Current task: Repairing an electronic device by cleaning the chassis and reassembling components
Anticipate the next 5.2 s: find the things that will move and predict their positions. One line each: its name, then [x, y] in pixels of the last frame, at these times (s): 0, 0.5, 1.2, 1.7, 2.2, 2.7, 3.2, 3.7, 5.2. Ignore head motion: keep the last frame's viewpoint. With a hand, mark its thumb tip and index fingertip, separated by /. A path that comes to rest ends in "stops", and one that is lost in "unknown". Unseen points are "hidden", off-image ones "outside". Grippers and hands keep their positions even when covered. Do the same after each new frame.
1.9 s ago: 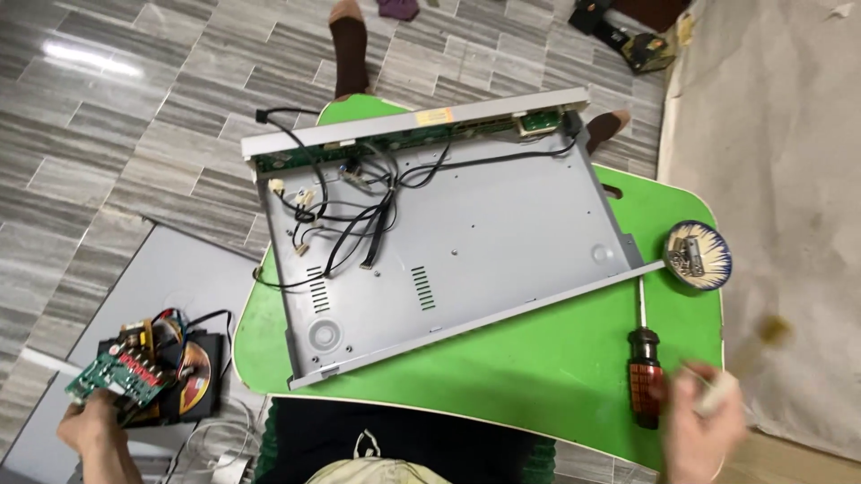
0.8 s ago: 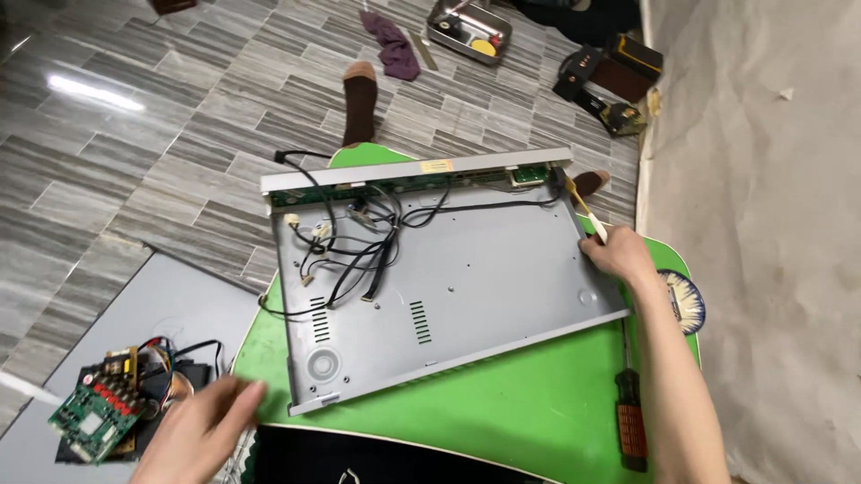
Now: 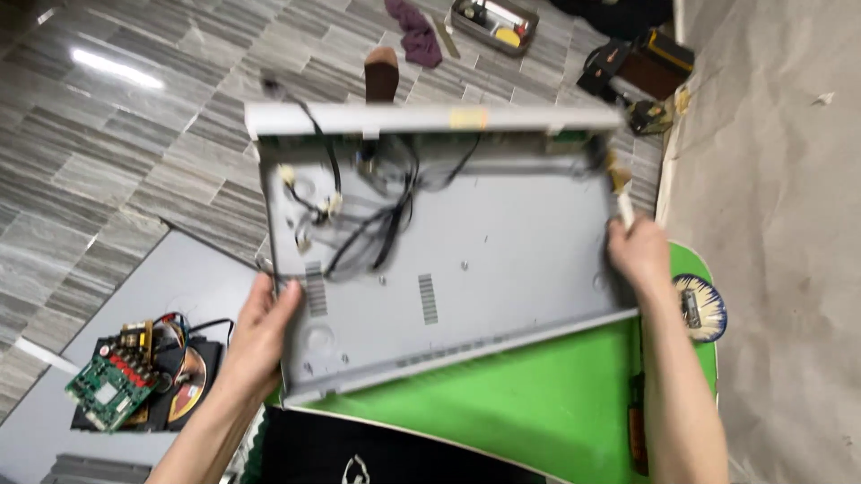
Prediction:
grey metal player chassis: [444, 249] [448, 194] [417, 207] [400, 209] [391, 206] [392, 206] [396, 210] [391, 209] [336, 163]
white and yellow toothbrush: [624, 202] [680, 145] [604, 275] [455, 331] [538, 319] [635, 276] [594, 303] [563, 313] [570, 339]
left hand: [301, 287]/[300, 265] [293, 267]/[294, 251] [288, 275]/[283, 259] [274, 290]/[276, 286] [266, 287]/[259, 295] [263, 283]/[255, 280] [270, 283]/[263, 268] [266, 279]/[262, 273] [145, 264]/[129, 259]
right hand: [615, 221]/[621, 229] [655, 160]/[653, 167] [635, 315]/[629, 300] [491, 352]/[474, 348] [574, 351]/[568, 338] [652, 305]/[646, 292] [619, 322]/[613, 312] [598, 339]/[587, 324] [606, 360]/[597, 350]

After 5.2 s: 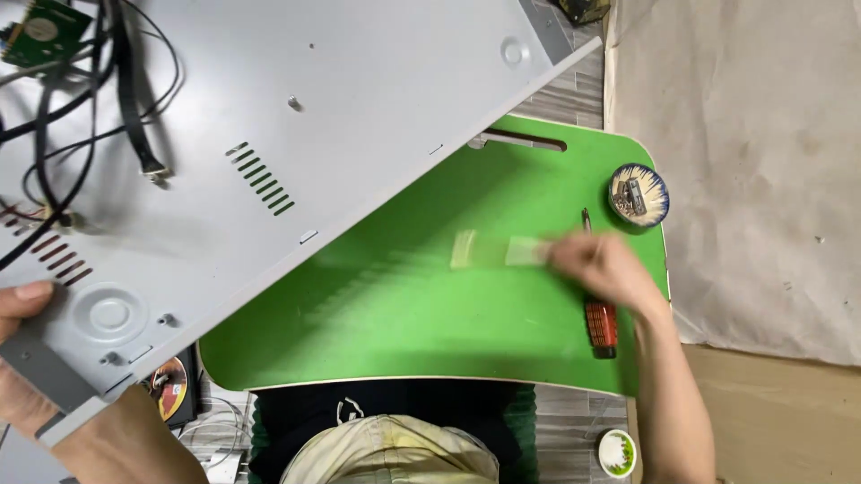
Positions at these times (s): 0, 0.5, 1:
white and yellow toothbrush: [522, 251] [505, 188] [524, 194]
right hand: [557, 263]/[549, 256] [522, 223]/[516, 212] [544, 221]/[538, 202]

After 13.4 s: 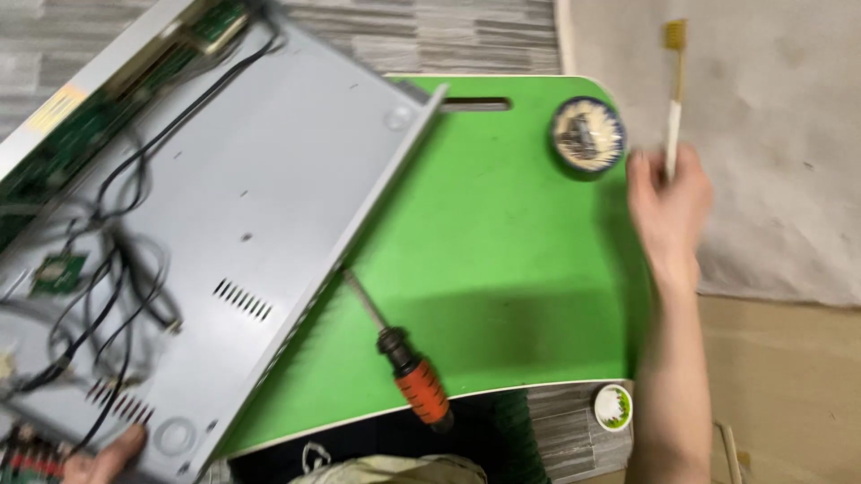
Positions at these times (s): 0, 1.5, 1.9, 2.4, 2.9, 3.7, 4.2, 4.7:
grey metal player chassis: [202, 229] [195, 249] [195, 250] [178, 229] [176, 225] [222, 212] [200, 214] [233, 204]
white and yellow toothbrush: [674, 110] [662, 220] [654, 214] [630, 180] [365, 98] [340, 77] outside outside
red and black screwdriver: [404, 360] [617, 257] [613, 248] stops
left hand: [141, 471]/[137, 437] [156, 419]/[138, 413] [152, 423]/[109, 399] [142, 423]/[99, 413] [164, 429]/[102, 415] [149, 430]/[184, 391] [209, 436]/[155, 421] [139, 430]/[182, 399]
right hand: [641, 156]/[653, 177] [626, 264]/[628, 260] [628, 245]/[626, 258] [645, 222]/[643, 192] [415, 152]/[392, 102] [383, 104]/[382, 104] outside/[425, 11] outside/[443, 17]

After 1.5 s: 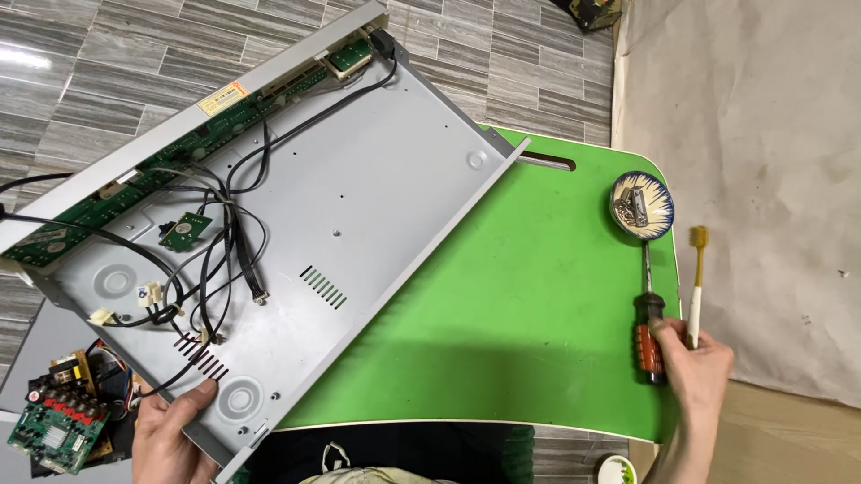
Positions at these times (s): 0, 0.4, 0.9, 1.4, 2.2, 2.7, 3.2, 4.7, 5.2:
grey metal player chassis: [276, 235] [278, 235] [274, 214] [273, 211] [285, 209] [280, 207] [296, 205] [288, 226] [286, 237]
white and yellow toothbrush: [697, 293] [692, 286] [677, 249] [483, 137] [461, 117] [526, 38] [538, 33] [444, 111] [329, 204]
left hand: [208, 382]/[193, 372] [208, 383]/[176, 352] [203, 380]/[168, 363] [219, 391]/[169, 366] [172, 399]/[208, 369] [237, 414]/[191, 387] [162, 397]/[204, 377] [242, 414]/[203, 400] [245, 418]/[219, 390]
right hand: [658, 327]/[659, 325] [664, 309]/[659, 322] [688, 288]/[688, 262] [513, 188]/[504, 144] [492, 145]/[488, 144] [551, 73]/[535, 79] [555, 74]/[550, 87] [471, 180]/[468, 140] [403, 219]/[390, 206]

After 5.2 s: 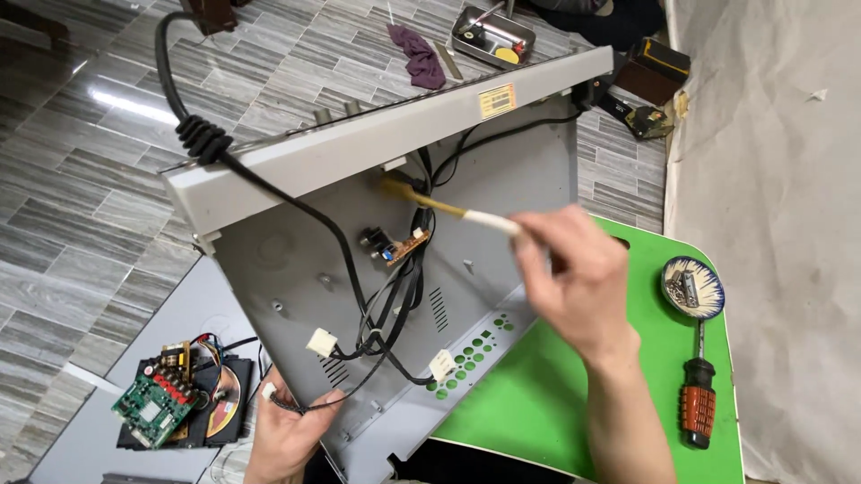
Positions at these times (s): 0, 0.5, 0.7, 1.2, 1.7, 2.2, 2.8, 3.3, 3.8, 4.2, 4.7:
grey metal player chassis: [397, 255] [398, 252] [404, 252] [416, 252] [404, 249] [399, 260] [459, 312] [451, 323] [437, 324] [453, 320] [463, 321]
white and yellow toothbrush: [471, 216] [433, 242] [396, 241] [536, 214] [515, 297] [511, 297] [508, 341] [507, 286] [541, 304] [526, 299] [518, 327]
left hand: [341, 393]/[326, 366] [340, 393]/[330, 370] [344, 395]/[334, 375] [337, 401]/[316, 376] [332, 393]/[318, 364] [314, 391]/[309, 353] [329, 387]/[328, 330] [318, 373]/[313, 329] [313, 372]/[308, 348] [310, 358]/[302, 329] [417, 300]/[388, 281]
right hand: [518, 231]/[510, 223] [485, 266]/[482, 254] [449, 263]/[447, 249] [566, 232]/[561, 218] [551, 304]/[537, 300] [547, 308]/[542, 314] [538, 341]/[536, 342] [536, 309]/[527, 307] [579, 316]/[590, 327] [552, 321]/[553, 306] [552, 352]/[537, 327]

